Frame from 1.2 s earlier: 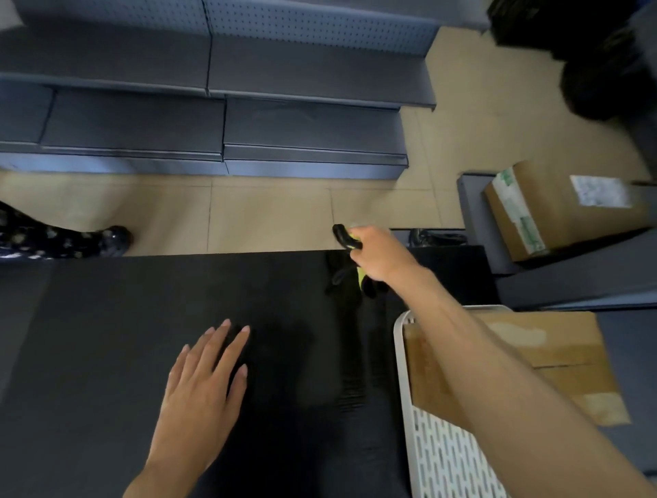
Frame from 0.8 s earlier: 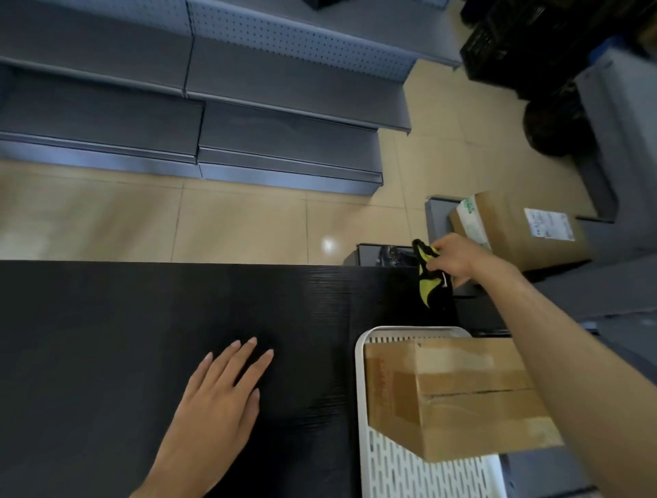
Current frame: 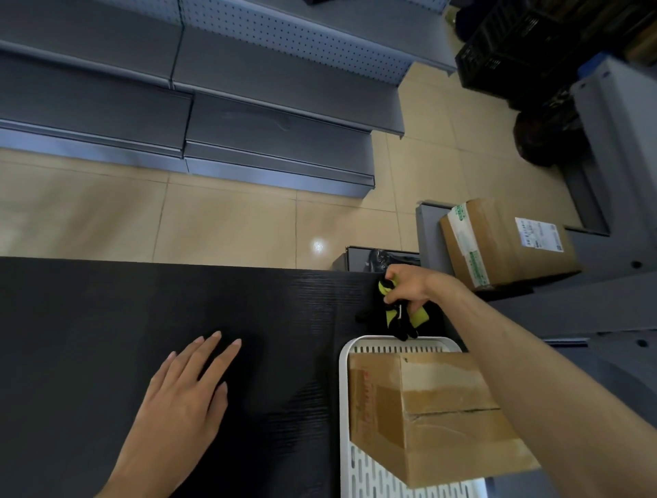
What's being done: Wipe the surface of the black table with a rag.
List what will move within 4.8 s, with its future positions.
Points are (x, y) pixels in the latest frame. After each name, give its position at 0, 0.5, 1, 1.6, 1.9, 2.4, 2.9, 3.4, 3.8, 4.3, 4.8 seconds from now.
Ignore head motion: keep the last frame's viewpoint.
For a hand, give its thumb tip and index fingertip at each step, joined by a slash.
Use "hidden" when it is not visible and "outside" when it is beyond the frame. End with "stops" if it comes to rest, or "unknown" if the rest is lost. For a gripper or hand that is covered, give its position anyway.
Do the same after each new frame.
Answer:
yellow-green and black rag: (402, 311) (287, 331) (221, 423) outside outside hidden hidden outside outside outside outside
left hand: (220, 390)/(231, 346) (161, 404)/(163, 349) (74, 476)/(81, 404) outside outside unknown
right hand: (390, 303)/(386, 285) (274, 316)/(269, 293) (204, 421)/(202, 386) outside outside unknown

